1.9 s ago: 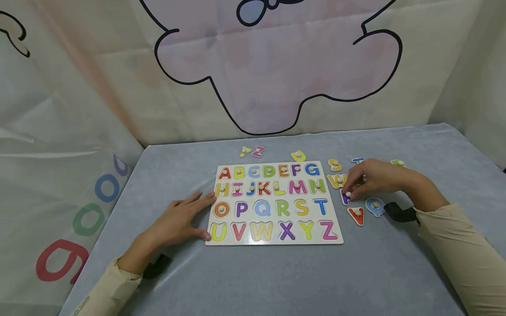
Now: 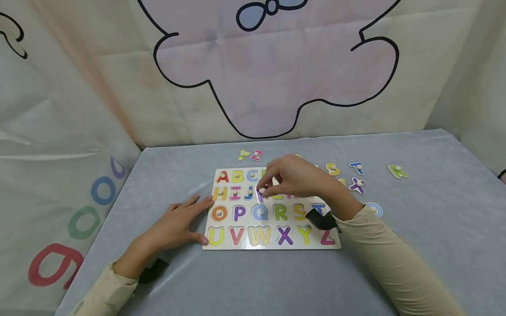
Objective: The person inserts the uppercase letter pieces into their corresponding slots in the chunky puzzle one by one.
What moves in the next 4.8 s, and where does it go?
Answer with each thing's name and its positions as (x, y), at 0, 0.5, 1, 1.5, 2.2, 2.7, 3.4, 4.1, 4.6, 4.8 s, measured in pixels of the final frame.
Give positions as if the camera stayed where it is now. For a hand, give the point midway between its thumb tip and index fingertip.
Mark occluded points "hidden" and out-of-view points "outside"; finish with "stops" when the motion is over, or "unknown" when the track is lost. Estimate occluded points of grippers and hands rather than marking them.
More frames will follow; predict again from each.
purple letter P piece: (261, 194) (234, 207) (237, 212) stops
light blue letter Q piece: (376, 210) (376, 210) (376, 210) (376, 210) (376, 210) (376, 210) (376, 210) (374, 210) (365, 202) (365, 202)
right hand: (264, 196) (236, 207) (238, 214) (240, 214) (238, 215) (257, 175) (352, 169) (381, 211) (370, 204) (370, 204)

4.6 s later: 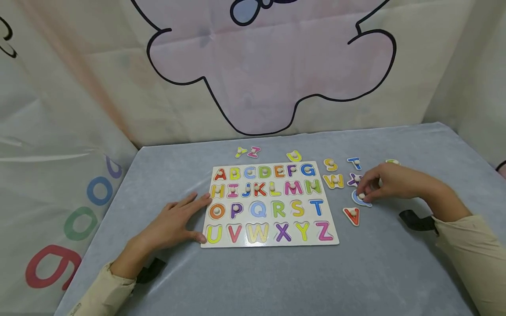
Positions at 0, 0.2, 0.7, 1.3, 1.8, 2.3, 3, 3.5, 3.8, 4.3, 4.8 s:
light blue letter Q piece: (361, 198) (361, 199) (361, 198) (337, 193) (285, 196) (262, 206) (258, 210) stops
right hand: (367, 200) (367, 200) (365, 198) (340, 195) (287, 198) (263, 208) (259, 212) (259, 213) (258, 212) (258, 209) (279, 176)

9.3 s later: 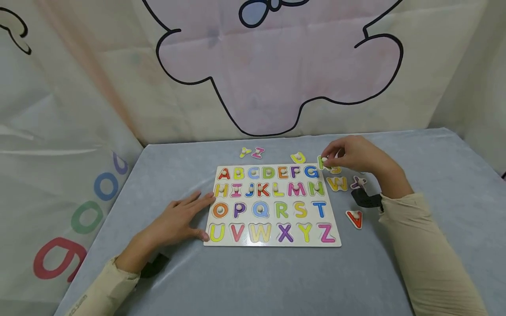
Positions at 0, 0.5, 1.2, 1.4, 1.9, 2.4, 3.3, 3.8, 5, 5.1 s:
green letter R piece: (323, 162) (300, 184) (279, 209) stops
right hand: (327, 162) (304, 185) (282, 211) (282, 211) (283, 211) (283, 212) (318, 171) (338, 163) (337, 169) (337, 168)

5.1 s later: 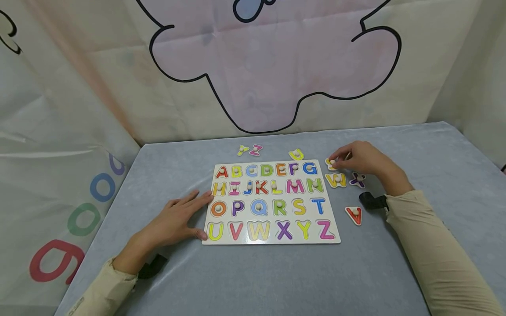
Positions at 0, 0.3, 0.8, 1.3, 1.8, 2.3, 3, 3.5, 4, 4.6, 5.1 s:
yellow letter S piece: (331, 163) (330, 160) (326, 158) (319, 161) (309, 174) (303, 178) (302, 179) (303, 179) (297, 206) stops
right hand: (336, 164) (335, 161) (331, 160) (324, 163) (313, 178) (308, 182) (307, 182) (306, 184) (299, 208) (302, 211) (335, 166)

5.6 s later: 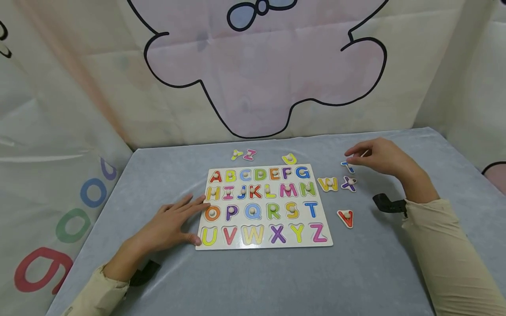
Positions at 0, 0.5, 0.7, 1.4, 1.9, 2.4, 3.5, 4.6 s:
blue letter T piece: (347, 166) (347, 166) (348, 166) (347, 159) (311, 190) (308, 203) (311, 208) (311, 209)
right hand: (351, 159) (354, 163) (354, 165) (350, 161) (315, 190) (312, 205) (315, 212) (315, 213)

